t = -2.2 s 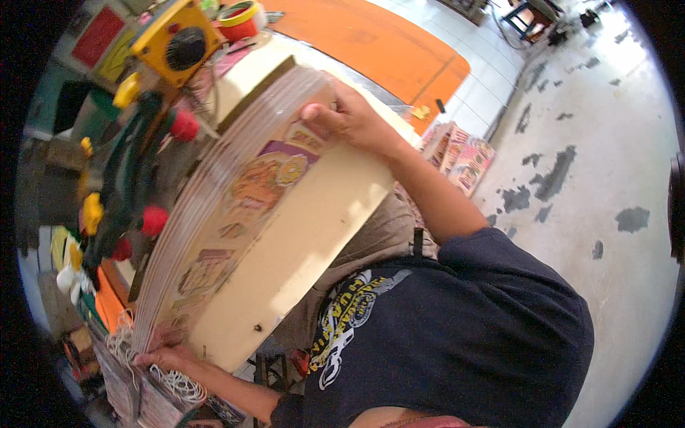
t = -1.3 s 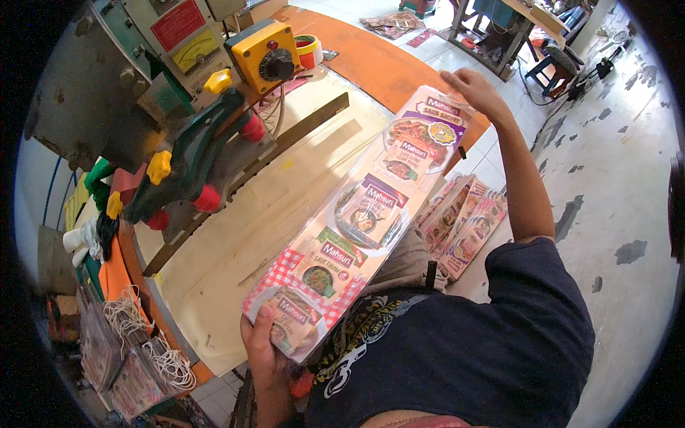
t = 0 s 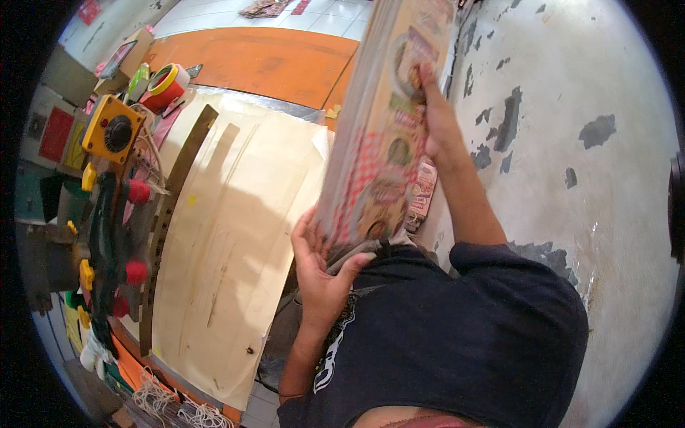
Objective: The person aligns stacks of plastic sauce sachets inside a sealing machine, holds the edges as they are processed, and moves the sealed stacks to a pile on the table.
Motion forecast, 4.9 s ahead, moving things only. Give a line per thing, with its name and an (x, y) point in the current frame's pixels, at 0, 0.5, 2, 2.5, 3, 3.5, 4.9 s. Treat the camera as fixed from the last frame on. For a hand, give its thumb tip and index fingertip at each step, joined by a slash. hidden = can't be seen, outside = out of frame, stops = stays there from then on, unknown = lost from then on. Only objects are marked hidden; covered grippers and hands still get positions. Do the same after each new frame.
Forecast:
stack of printed sauce sachet strips: (387, 112) (426, 130) (406, 154) (401, 155) (408, 151) (348, 234) (348, 234)
left hand: (357, 250)/(306, 214) (308, 257)/(295, 240) (312, 257)/(304, 244) (313, 261)/(307, 248) (293, 290)/(289, 279) (251, 312)/(238, 303) outside
right hand: (425, 66)/(399, 74) (432, 124)/(428, 127) (394, 210)/(402, 206) (384, 214)/(391, 212) (413, 142)/(412, 139) (337, 91)/(333, 76) (241, 302)/(206, 310)

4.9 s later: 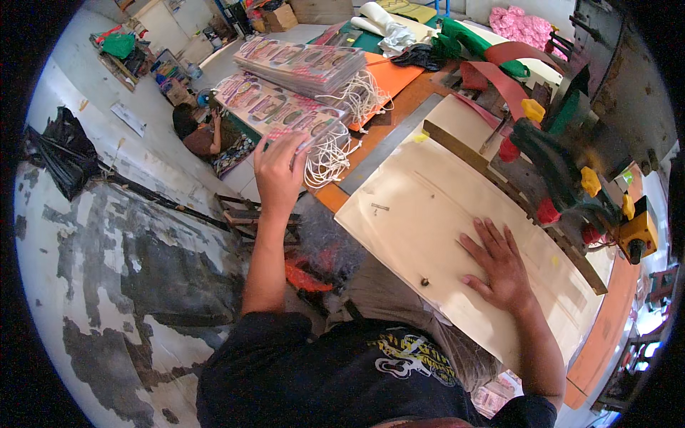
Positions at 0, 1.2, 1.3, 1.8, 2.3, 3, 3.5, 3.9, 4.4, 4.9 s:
single sauce sachet strip with string loop: (270, 107) (299, 133) (297, 132) (292, 139) (275, 133) (335, 153) (411, 243) (487, 300) (505, 278) (493, 271)
left hand: (302, 150)/(303, 136) (273, 160)/(292, 158) (282, 154)/(299, 151) (284, 168)/(287, 153) (251, 173)/(265, 171) (280, 188)/(281, 203) (327, 220)/(314, 224) (422, 243)/(406, 228) (464, 238)/(477, 219) (471, 305)/(494, 287)
right hand: (464, 281)/(465, 237) (464, 280)/(465, 238) (464, 280)/(465, 237) (464, 280)/(466, 239) (463, 280)/(466, 238) (480, 288)/(478, 257) (512, 351)/(524, 334) (526, 330)/(533, 318) (524, 313)/(536, 297) (509, 294)/(523, 274)

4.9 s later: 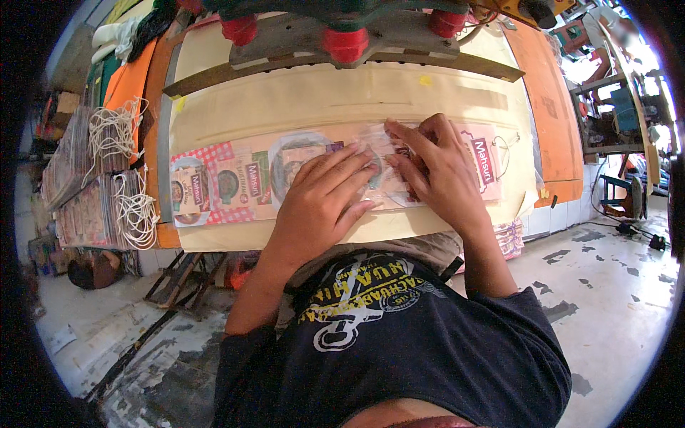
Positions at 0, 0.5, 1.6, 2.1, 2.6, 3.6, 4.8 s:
single sauce sachet strip with string loop: (340, 169) (330, 171) (333, 171) (344, 173) (359, 166) (359, 163) (368, 235)
left hand: (365, 205)/(372, 168) (367, 206)/(375, 153) (356, 197)/(356, 158) (322, 182)/(314, 144) (369, 210)/(377, 171) (239, 184)/(227, 157) (153, 176)/(171, 176)
right hand: (399, 159)/(397, 126) (404, 164)/(405, 155) (398, 176)/(394, 166) (396, 179)/(393, 169) (425, 159)/(427, 147) (539, 140)/(531, 144) (553, 143)/(537, 149)

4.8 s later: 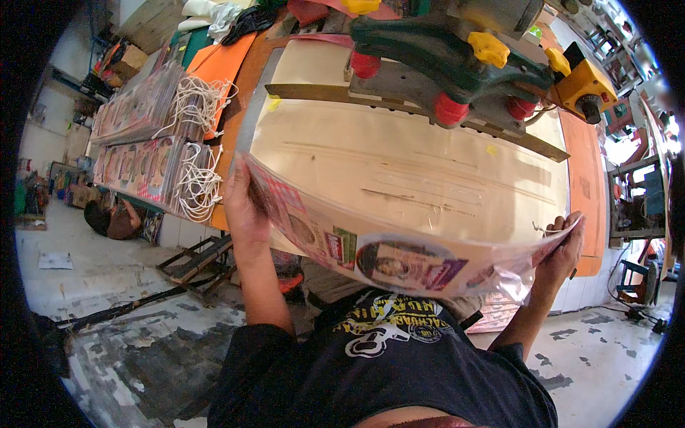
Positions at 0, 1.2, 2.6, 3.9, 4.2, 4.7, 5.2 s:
single sauce sachet strip with string loop: (423, 267) (432, 201) (425, 168) (421, 169) (420, 169) (405, 169) (410, 168)
left hand: (233, 158)/(251, 165) (235, 154)/(244, 145) (267, 137)/(261, 120) stops
right hand: (582, 220)/(568, 224) (584, 220)/(569, 209) (549, 175)/(551, 178) (546, 166)/(543, 169) (547, 168)/(545, 171) (563, 188)/(561, 194) unknown

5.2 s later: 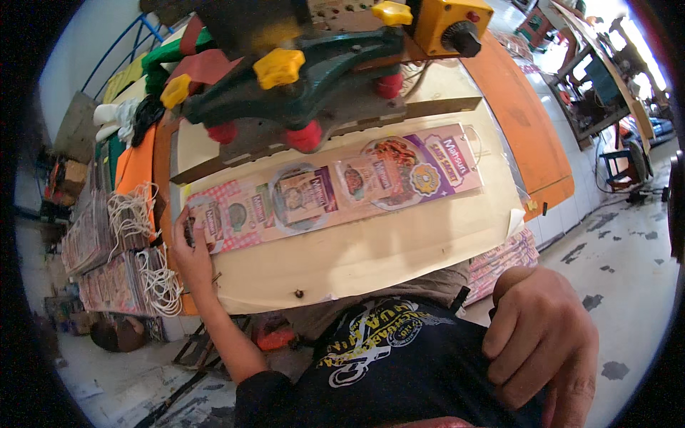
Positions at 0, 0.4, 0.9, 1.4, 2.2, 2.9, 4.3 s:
right hand: (560, 422)/outside outside (565, 413)/outside (555, 427)/outside (466, 159)/(470, 147) (468, 142)/(476, 134) (495, 137)/(493, 156)

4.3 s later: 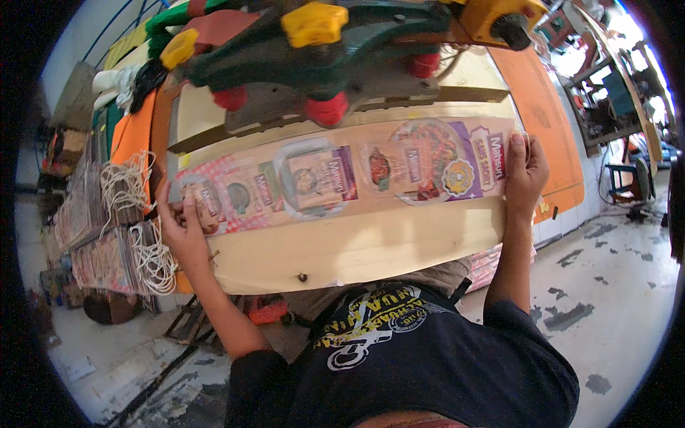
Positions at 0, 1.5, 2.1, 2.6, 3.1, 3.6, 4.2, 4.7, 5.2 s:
single sauce sachet strip with string loop: (349, 173) (332, 151) (333, 157) (331, 156) (331, 157) (348, 155) stops
left hand: (188, 197)/(169, 182) (215, 192)/(200, 170) (213, 192)/(199, 172) (213, 191)/(200, 171) (213, 192)/(201, 173) (203, 190)/(195, 169) stops
right hand: (519, 135)/(513, 154) (486, 129)/(488, 111) (486, 131)/(487, 115) (486, 129)/(486, 115) (488, 133)/(487, 117) (484, 132)/(486, 123) stops

